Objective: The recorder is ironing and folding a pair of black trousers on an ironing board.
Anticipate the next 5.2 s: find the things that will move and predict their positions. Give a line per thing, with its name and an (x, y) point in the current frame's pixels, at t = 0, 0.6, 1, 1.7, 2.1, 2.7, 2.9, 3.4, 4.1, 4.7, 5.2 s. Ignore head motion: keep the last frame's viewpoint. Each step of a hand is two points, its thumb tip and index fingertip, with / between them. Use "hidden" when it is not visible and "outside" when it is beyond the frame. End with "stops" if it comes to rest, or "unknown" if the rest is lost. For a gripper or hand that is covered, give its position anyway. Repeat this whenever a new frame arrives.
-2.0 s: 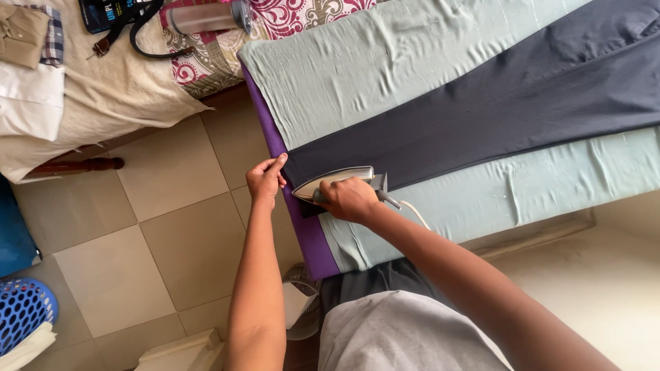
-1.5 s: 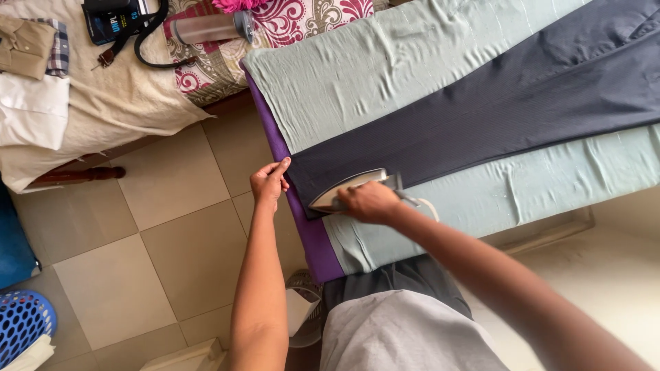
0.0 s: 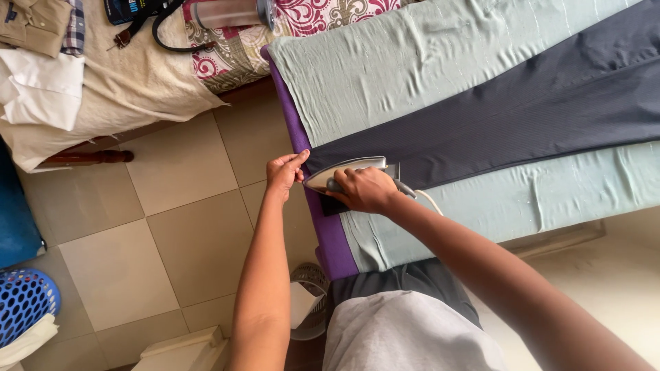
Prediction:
silver and grey clothes iron: (351, 177) (357, 161) (358, 183) (486, 159) (446, 139) (409, 133) (415, 130) (484, 122) (357, 169) (355, 150) (353, 161)
left hand: (307, 151)/(307, 159) (303, 151)/(301, 151) (300, 140)/(300, 140) (379, 168)/(358, 140) (378, 166)/(350, 140) (337, 148)/(329, 136) (328, 146)/(322, 147) (315, 147)/(314, 147) (309, 151)/(309, 152) (302, 151)/(301, 153) (291, 177)/(296, 174)
right hand: (331, 192)/(346, 177) (334, 174)/(351, 160) (335, 198)/(351, 185) (466, 160)/(489, 160) (423, 141)/(447, 136) (386, 141)/(405, 131) (388, 132)/(409, 125) (474, 105)/(499, 111) (335, 183)/(349, 171) (329, 161)/(349, 151) (328, 179)/(345, 165)

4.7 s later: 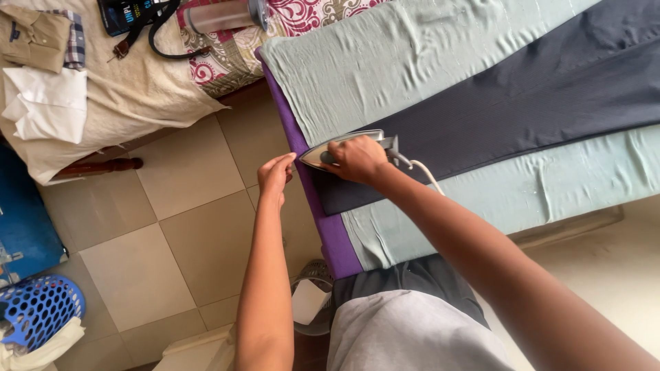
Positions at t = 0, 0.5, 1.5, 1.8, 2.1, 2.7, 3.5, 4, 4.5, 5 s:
silver and grey clothes iron: (345, 153) (344, 163) (481, 138) (480, 133) (519, 97) (494, 104) (548, 68) (529, 93) (428, 125) (484, 114)
left hand: (293, 155)/(293, 157) (285, 181)/(290, 178) (391, 165)/(370, 138) (393, 165)/(373, 137) (395, 165)/(375, 137) (366, 130)/(357, 126) (343, 135)/(339, 136) (333, 149)/(326, 148) (321, 143)/(318, 147) (318, 144)/(315, 148)
right hand: (319, 165)/(340, 153) (319, 183)/(337, 168) (468, 132)/(492, 137) (466, 123)/(491, 121) (512, 75)/(536, 85) (470, 114)/(493, 102) (530, 53)/(559, 57) (520, 76)/(535, 81) (405, 133)/(424, 121) (476, 96)/(499, 105)

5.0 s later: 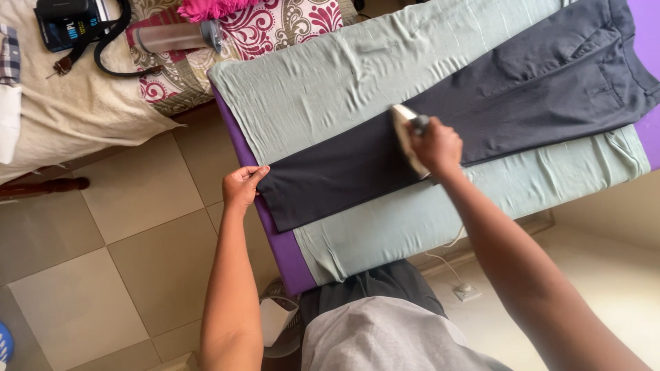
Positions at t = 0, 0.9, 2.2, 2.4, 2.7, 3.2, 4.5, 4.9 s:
silver and grey clothes iron: (415, 139) (318, 200) (439, 195) (397, 199) (352, 194) (405, 149) (404, 134) (379, 187)
black trousers: (472, 115) (477, 117) (441, 140) (417, 141) (412, 147) (408, 148) (422, 145) (422, 144)
left hand: (266, 167)/(264, 171) (267, 174)/(259, 168) (230, 208)/(234, 208) (210, 227)/(214, 226) (207, 227)/(210, 226) (209, 228)/(217, 235) (280, 188)/(274, 188) (274, 185)/(267, 188)
right hand: (406, 124)/(427, 131) (298, 217)/(313, 203) (423, 202)/(436, 193) (381, 211)/(402, 202) (332, 203)/(351, 192) (397, 132)/(419, 140) (393, 119)/(417, 125) (365, 203)/(376, 190)

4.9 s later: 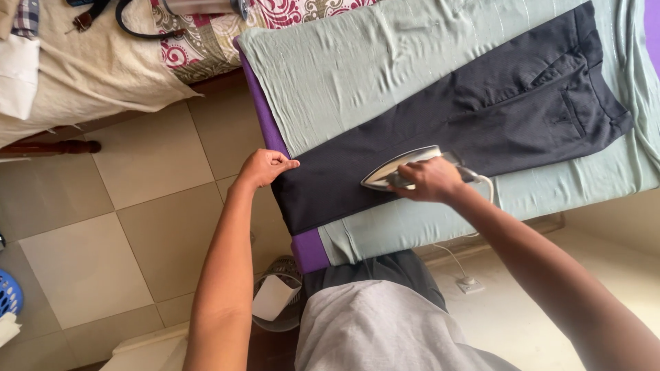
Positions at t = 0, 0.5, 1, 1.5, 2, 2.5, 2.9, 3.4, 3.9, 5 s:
silver and grey clothes iron: (407, 172) (361, 197) (428, 184) (328, 210) (410, 151) (409, 131) (425, 150) (505, 174) (625, 168) (634, 170)
black trousers: (449, 132) (440, 136) (442, 136) (444, 135) (444, 133) (444, 133) (442, 134) (445, 130) (468, 121) (455, 113)
left hand: (296, 163)/(287, 166) (271, 185)/(262, 182) (264, 182)/(259, 183) (256, 177)/(256, 176) (256, 177)/(256, 177) (254, 178)/(255, 178) (255, 176)/(254, 174) (263, 177)/(259, 175) (375, 197)/(359, 168) (420, 88)/(413, 77)
right hand: (392, 188)/(403, 175) (348, 218)/(358, 204) (412, 200)/(429, 191) (309, 233)/(321, 219) (399, 142)/(423, 149) (397, 116)/(420, 122) (421, 135)/(444, 142) (509, 158)/(525, 166) (637, 173)/(656, 174) (570, 17)/(606, 4)

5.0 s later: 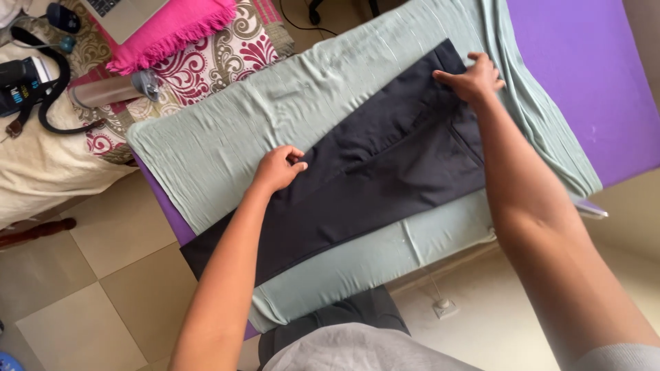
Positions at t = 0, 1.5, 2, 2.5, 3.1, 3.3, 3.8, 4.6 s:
silver and grey clothes iron: (577, 209) (577, 209) (577, 209) (577, 209) (577, 209) (555, 184) (357, 175) (338, 158)
black trousers: (356, 173) (412, 114) (417, 109) (406, 124) (394, 134) stops
left hand: (303, 165)/(297, 154) (228, 202)/(226, 196) (216, 199)/(210, 193) (217, 216)/(214, 209) (220, 238)/(209, 230) (222, 238)/(208, 231) (204, 223)/(203, 227) (200, 225)/(205, 229)

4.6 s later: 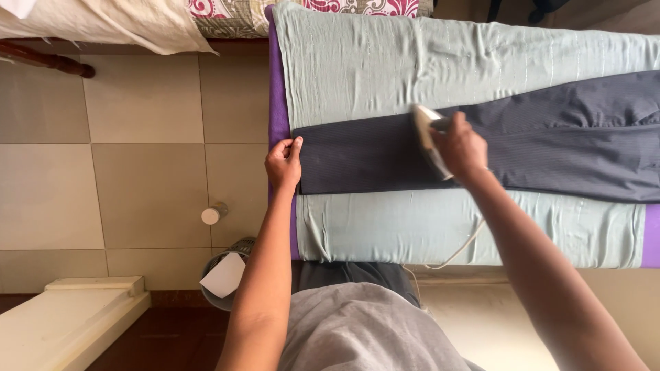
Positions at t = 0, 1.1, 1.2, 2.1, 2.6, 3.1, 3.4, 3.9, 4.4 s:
silver and grey clothes iron: (437, 141) (358, 143) (339, 141) (334, 138) (373, 140) (341, 167) (349, 171) (391, 177) (423, 158)
left hand: (299, 138)/(296, 145) (295, 144)/(295, 144) (298, 156)/(295, 152) (299, 171)/(298, 170) (297, 172)/(297, 171) (307, 193)/(305, 197) (308, 195)/(307, 197) (338, 162)/(338, 158) (361, 169)/(341, 135)
right hand: (431, 130)/(454, 127) (348, 150)/(369, 139) (323, 144)/(348, 137) (307, 144)/(337, 135) (352, 145)/(383, 144) (318, 179)/(346, 173) (327, 185)/(354, 180) (377, 192)/(402, 185) (427, 157)/(449, 158)

